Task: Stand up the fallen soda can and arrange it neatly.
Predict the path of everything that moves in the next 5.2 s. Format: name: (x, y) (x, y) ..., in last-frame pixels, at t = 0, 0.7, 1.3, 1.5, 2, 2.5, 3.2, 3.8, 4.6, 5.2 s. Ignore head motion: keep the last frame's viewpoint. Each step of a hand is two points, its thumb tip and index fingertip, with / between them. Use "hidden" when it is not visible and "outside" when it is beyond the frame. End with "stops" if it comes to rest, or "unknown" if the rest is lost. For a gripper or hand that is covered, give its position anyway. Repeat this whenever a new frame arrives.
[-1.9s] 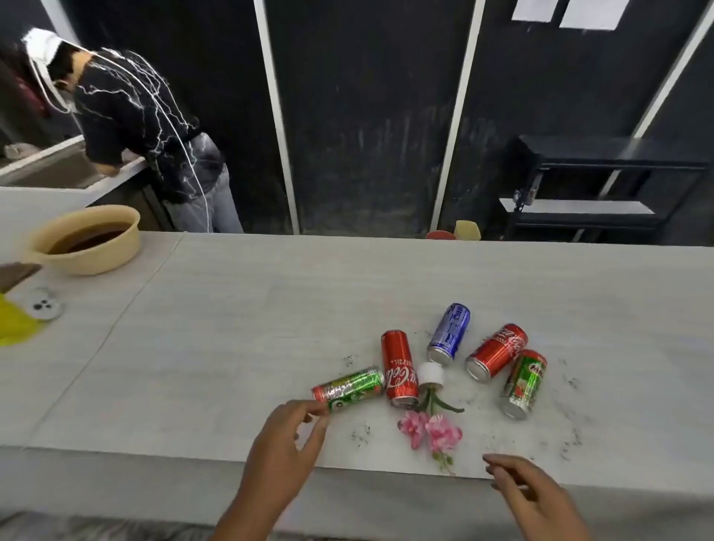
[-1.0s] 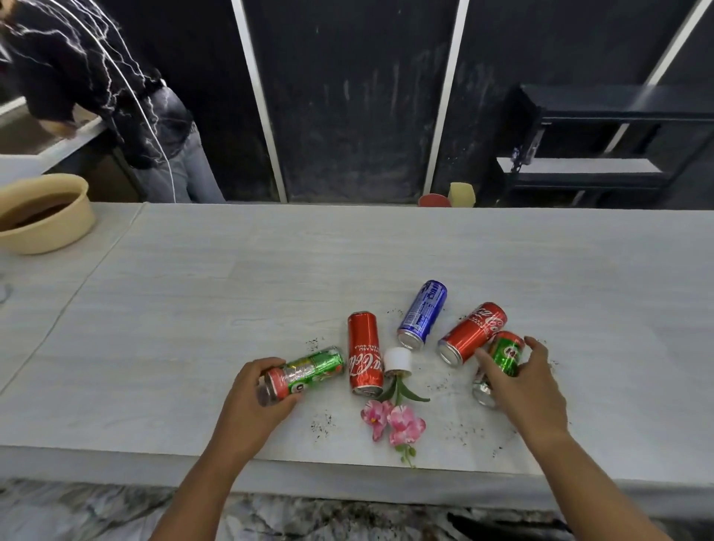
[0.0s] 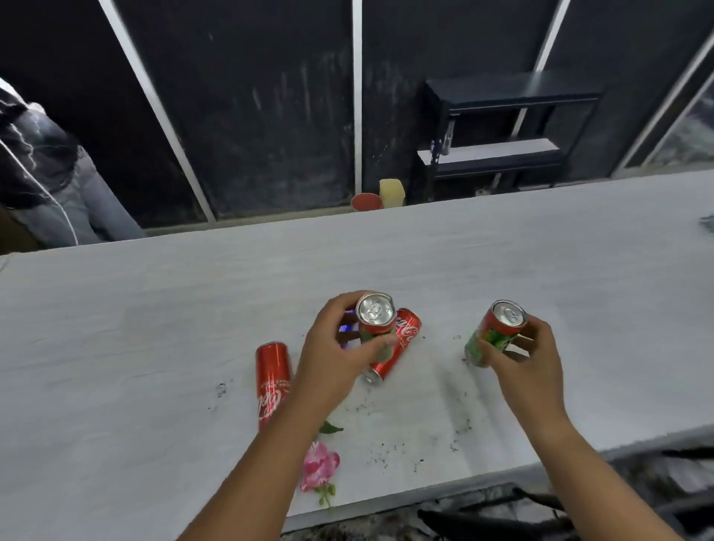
green Milo can: (377, 328) (523, 301) stops
green Milo can: (495, 332) (561, 301) stops
red Coca-Cola can: (273, 383) (273, 383) (273, 383) (273, 383) (274, 388) (275, 387) (256, 373) (256, 356) (402, 323) (555, 347)
red Coca-Cola can: (396, 344) (396, 344) (396, 344) (396, 344) (396, 344) (381, 347) (366, 351) (366, 355) (491, 342) (599, 340)
left hand: (398, 338)/(373, 298) (536, 314)/(520, 283) (489, 327)/(471, 285) (414, 321)/(403, 286) (287, 401)/(269, 351) (281, 435)/(273, 369) (232, 355)/(243, 350) (243, 337)/(243, 330) (423, 331)/(397, 290) (579, 365)/(557, 322)
right hand: (478, 345)/(514, 317) (542, 318)/(570, 296) (534, 347)/(568, 328) (478, 354)/(490, 333) (377, 330)/(416, 307) (363, 349)/(397, 309) (355, 374)/(378, 316) (352, 381)/(379, 321) (470, 357)/(516, 315) (569, 353)/(619, 327)

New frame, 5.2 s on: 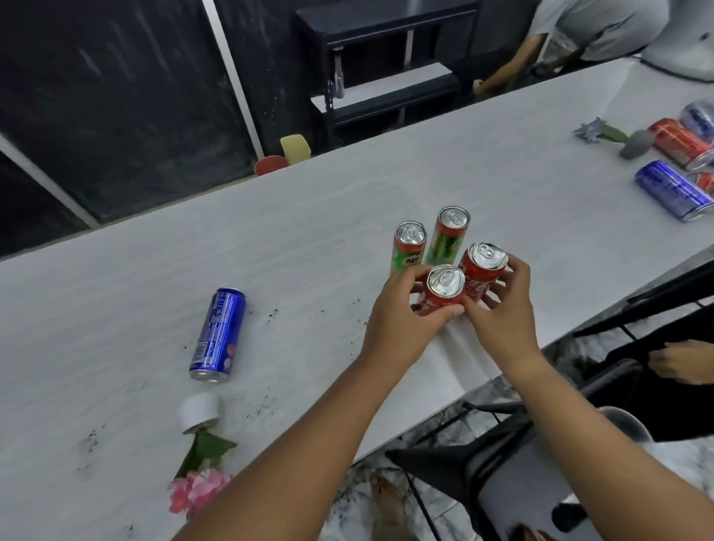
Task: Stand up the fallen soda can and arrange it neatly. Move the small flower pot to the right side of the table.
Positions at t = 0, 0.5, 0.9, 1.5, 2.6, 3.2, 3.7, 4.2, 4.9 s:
blue Pepsi can: (218, 334) (218, 334) (218, 334) (218, 331) (378, 349) (499, 317) (492, 317) stops
left hand: (460, 306)/(436, 266) (461, 297)/(436, 254) (341, 328)/(317, 292) (234, 341)/(211, 353) (326, 377)/(315, 336) (298, 374)/(296, 351) (288, 372)/(286, 349) (145, 419)/(146, 392) (15, 522)/(8, 509)
right hand: (454, 294)/(494, 255) (456, 289)/(494, 255) (431, 356)/(451, 325) (401, 374)/(413, 346) (365, 352)/(393, 314) (478, 322)/(527, 296) (458, 372)/(500, 348) (325, 405)/(326, 376) (190, 425)/(176, 405)

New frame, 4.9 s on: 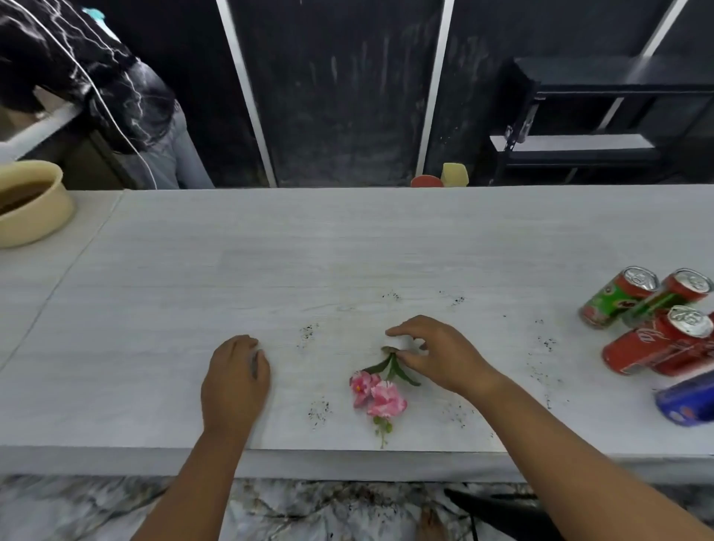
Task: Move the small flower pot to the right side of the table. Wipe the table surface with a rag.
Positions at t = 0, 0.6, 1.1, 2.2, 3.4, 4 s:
small white pot with pink flower: (389, 374) (473, 282) (530, 258) (535, 263) stops
left hand: (257, 359)/(254, 349) (281, 356)/(258, 347) (283, 355)/(259, 345) (282, 356)/(258, 347) outside outside
right hand: (396, 352)/(388, 333) (482, 282)/(489, 281) (530, 271)/(538, 272) (531, 327)/(527, 309) outside outside

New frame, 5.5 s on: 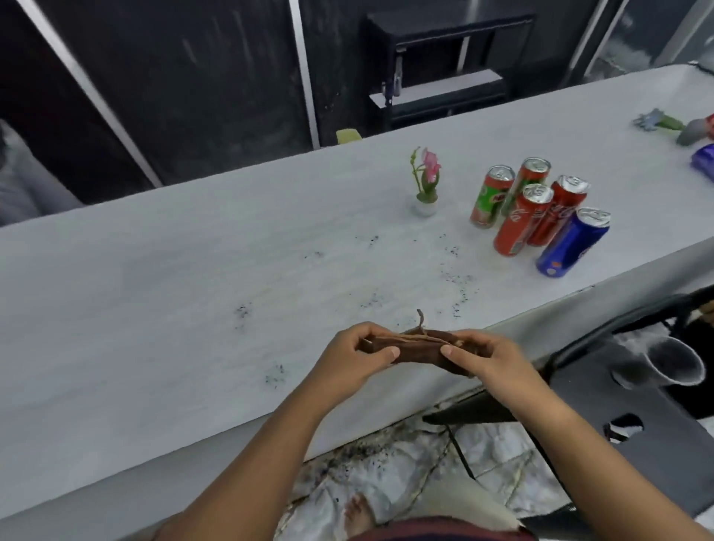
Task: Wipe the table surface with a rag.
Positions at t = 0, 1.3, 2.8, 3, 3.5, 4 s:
brown rag: (418, 347) (247, 257) (232, 324) (247, 366) (289, 226) (284, 319)
left hand: (395, 348)/(396, 342) (184, 341)/(177, 327) (192, 345)/(179, 334) stops
right hand: (444, 346)/(440, 336) (247, 257)/(237, 246) (240, 322)/(221, 320) (260, 361)/(240, 360) (293, 221)/(283, 219) (300, 322)/(282, 317)

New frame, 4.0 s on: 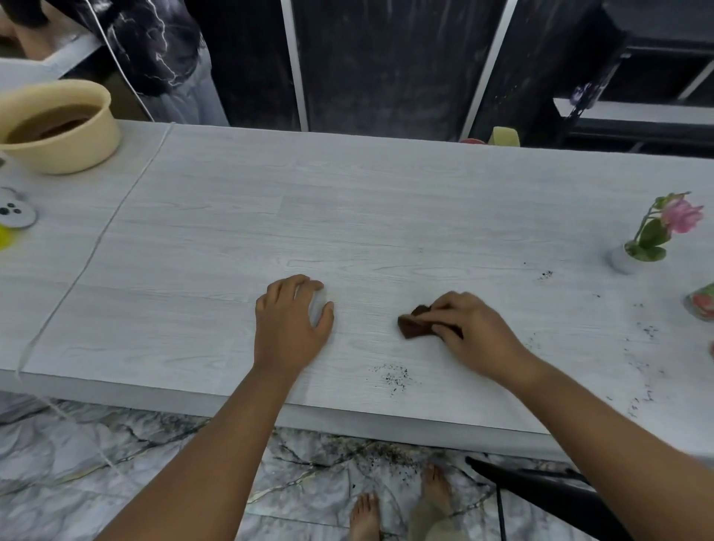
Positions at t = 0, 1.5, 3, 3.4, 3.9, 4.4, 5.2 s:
brown rag: (424, 322) (572, 276) (557, 323) (609, 310) (655, 355) (582, 383) (547, 386)
left hand: (325, 306)/(317, 289) (333, 308)/(326, 291) (335, 308)/(325, 291) (333, 308)/(324, 291) (333, 307)/(327, 291) (345, 316)/(325, 292) (346, 321)/(328, 296)
right hand: (440, 333)/(423, 319) (594, 272)/(576, 265) (568, 317)/(556, 301) (621, 310)/(611, 302) (664, 344)/(656, 323) (591, 377)/(585, 361) (554, 380)/(551, 367)

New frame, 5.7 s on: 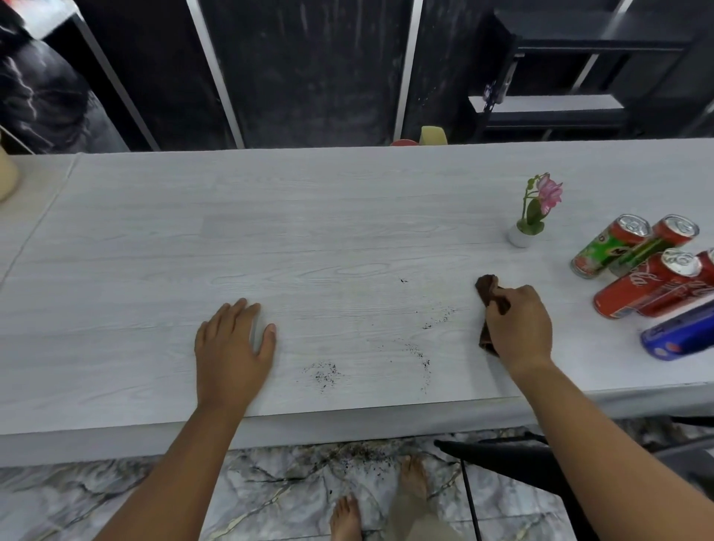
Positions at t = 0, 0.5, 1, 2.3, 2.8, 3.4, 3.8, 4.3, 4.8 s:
brown rag: (491, 312) (444, 287) (376, 294) (279, 325) (272, 327) (277, 328) (316, 344) (295, 349) (335, 304)
left hand: (269, 328)/(253, 307) (268, 327)/(254, 307) (267, 326)/(253, 306) (227, 350)/(204, 330) (225, 342)/(222, 321) (272, 325)/(266, 317) (314, 346)/(305, 354) (291, 351)/(281, 357) (328, 298)/(319, 301)
right hand: (499, 305)/(497, 301) (447, 280)/(440, 267) (390, 304)/(377, 294) (290, 318)/(271, 312) (281, 319)/(267, 305) (462, 307)/(458, 296) stops

